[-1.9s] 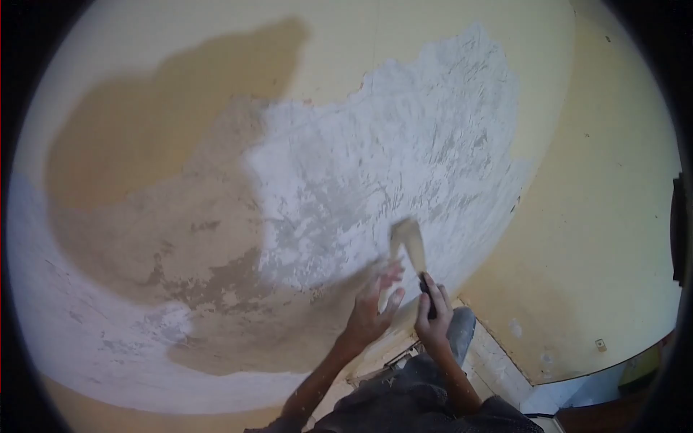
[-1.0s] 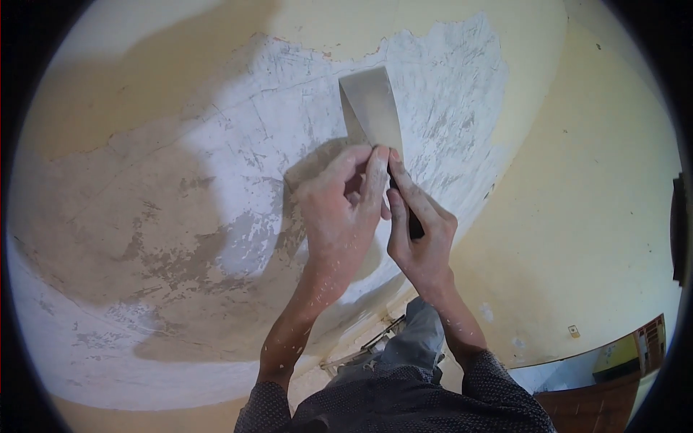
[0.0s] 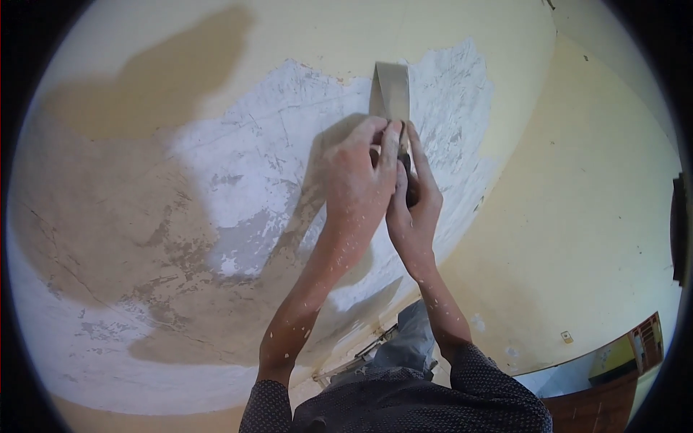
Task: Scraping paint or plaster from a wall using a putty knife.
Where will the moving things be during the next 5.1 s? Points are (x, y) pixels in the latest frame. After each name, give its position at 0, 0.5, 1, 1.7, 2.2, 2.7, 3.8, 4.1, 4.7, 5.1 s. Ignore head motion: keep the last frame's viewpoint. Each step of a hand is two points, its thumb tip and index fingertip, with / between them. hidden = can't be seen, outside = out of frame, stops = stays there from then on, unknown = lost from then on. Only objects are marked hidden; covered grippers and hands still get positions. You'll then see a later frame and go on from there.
metal putty knife with black handle: (400, 128) (396, 143) (396, 134) (412, 125) (417, 132) (423, 108) (430, 259) (434, 265) (428, 266) (425, 261)
left hand: (395, 127)/(389, 138) (395, 148)/(391, 156) (390, 135)/(386, 146) (412, 119)/(404, 128) (415, 127)/(408, 134) (422, 102)/(412, 118) (168, 377)/(197, 343) unknown
right hand: (396, 167)/(410, 128) (400, 189)/(405, 155) (395, 182)/(405, 148) (415, 159)/(419, 132) (418, 167)/(420, 140) (422, 149)/(425, 125) (430, 272)/(433, 260) (434, 279)/(438, 267) (429, 283)/(432, 268) (426, 277)/(430, 263)

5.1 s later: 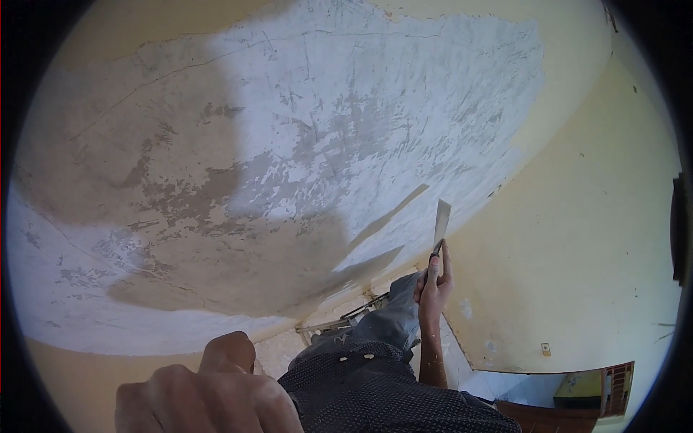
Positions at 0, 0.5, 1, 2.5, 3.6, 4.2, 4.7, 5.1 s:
metal putty knife with black handle: (439, 240) (480, 218) (461, 116) (405, 280) (326, 306) (259, 364) (284, 356) (285, 340)
right hand: (437, 258)/(443, 243) (475, 239)/(479, 221) (453, 161)/(460, 124) (411, 296)/(419, 279) (459, 301)/(458, 307) (408, 298)/(425, 286) (410, 296)/(424, 286) (415, 295)/(426, 286)

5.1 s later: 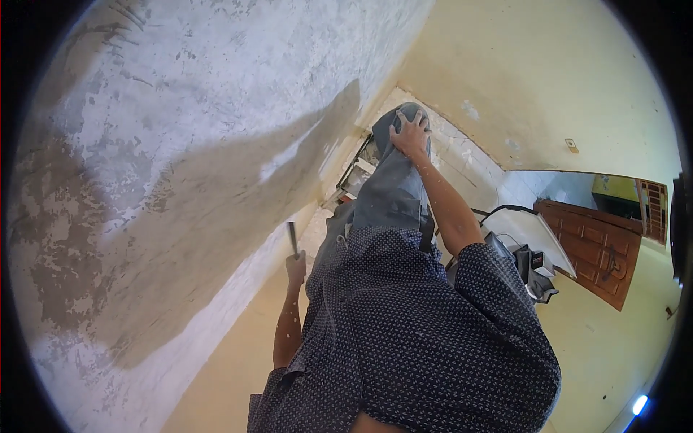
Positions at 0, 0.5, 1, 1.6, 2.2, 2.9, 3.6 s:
metal putty knife with black handle: (295, 248) (285, 260) (288, 259) (291, 258) (249, 276) (248, 284) (280, 241)
left hand: (303, 249)/(303, 262) (290, 251)/(294, 261) (314, 258)/(311, 263) (296, 256)/(298, 265) (250, 265)/(254, 263) (251, 282)/(253, 296) (286, 234)/(291, 235)

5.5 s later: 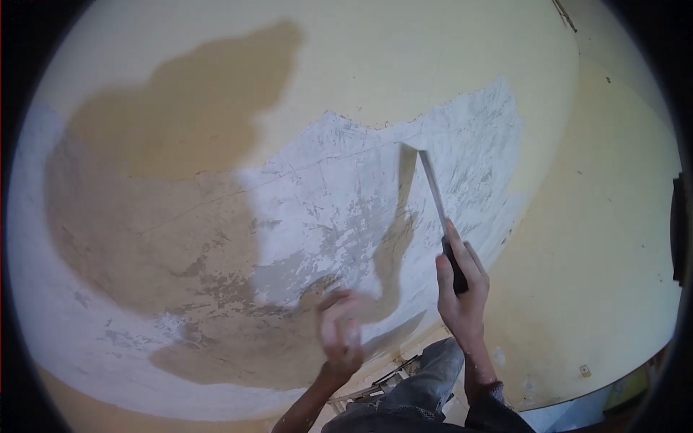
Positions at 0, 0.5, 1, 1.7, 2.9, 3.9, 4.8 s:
metal putty knife with black handle: (444, 222) (408, 199) (409, 192) (420, 189) (460, 156) (497, 125) (464, 314)
left hand: (355, 323)/(351, 301) (291, 339)/(285, 335) (292, 343)/(290, 343) (291, 342)/(292, 344) (292, 340)/(292, 339) (294, 341)/(293, 340) (287, 341)/(286, 338)
right hand: (441, 263)/(450, 227) (411, 252)/(412, 208) (408, 249)/(410, 202) (419, 239)/(428, 193) (462, 200)/(470, 163) (496, 157)/(496, 130) (451, 327)/(448, 326)

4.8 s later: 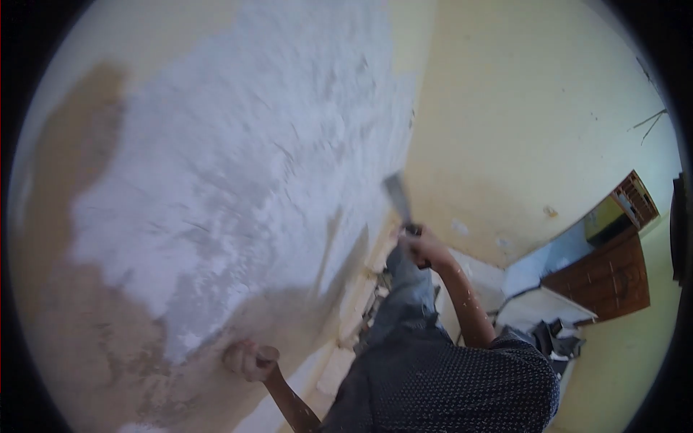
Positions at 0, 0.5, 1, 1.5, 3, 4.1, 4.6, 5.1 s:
metal putty knife with black handle: (406, 216) (417, 245) (384, 270) (371, 283) (379, 269) (295, 103) (288, 106) (296, 142)
left hand: (253, 347)/(251, 345) (251, 342)/(242, 339) (408, 295)/(393, 276) (421, 300)/(414, 276) (398, 278)/(394, 262) (305, 149)/(294, 137) (283, 106)/(281, 125) (297, 150)/(298, 151)
right hand: (400, 235)/(396, 234) (464, 255)/(431, 287) (418, 286)/(393, 312) (401, 302)/(378, 319) (378, 280)/(373, 291) (315, 150)/(309, 92) (303, 149)/(295, 91) (331, 177)/(313, 197)

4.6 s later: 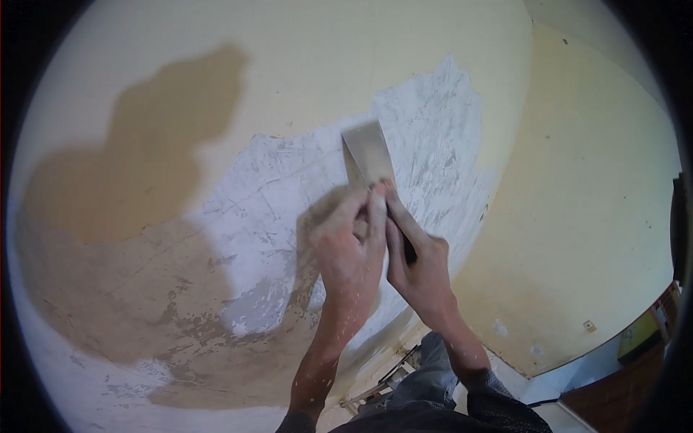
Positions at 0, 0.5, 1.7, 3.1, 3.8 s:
metal putty knife with black handle: (383, 186) (381, 215) (382, 214) (466, 279) (436, 250)
left hand: (381, 187)/(374, 199) (381, 222)/(380, 221) (387, 236)/(399, 219) (281, 332)/(281, 325) (293, 327)/(294, 323)
right hand: (385, 222)/(391, 175) (400, 250)/(381, 261) (405, 240)/(387, 265) (457, 287)/(454, 304) (425, 254)/(424, 243)

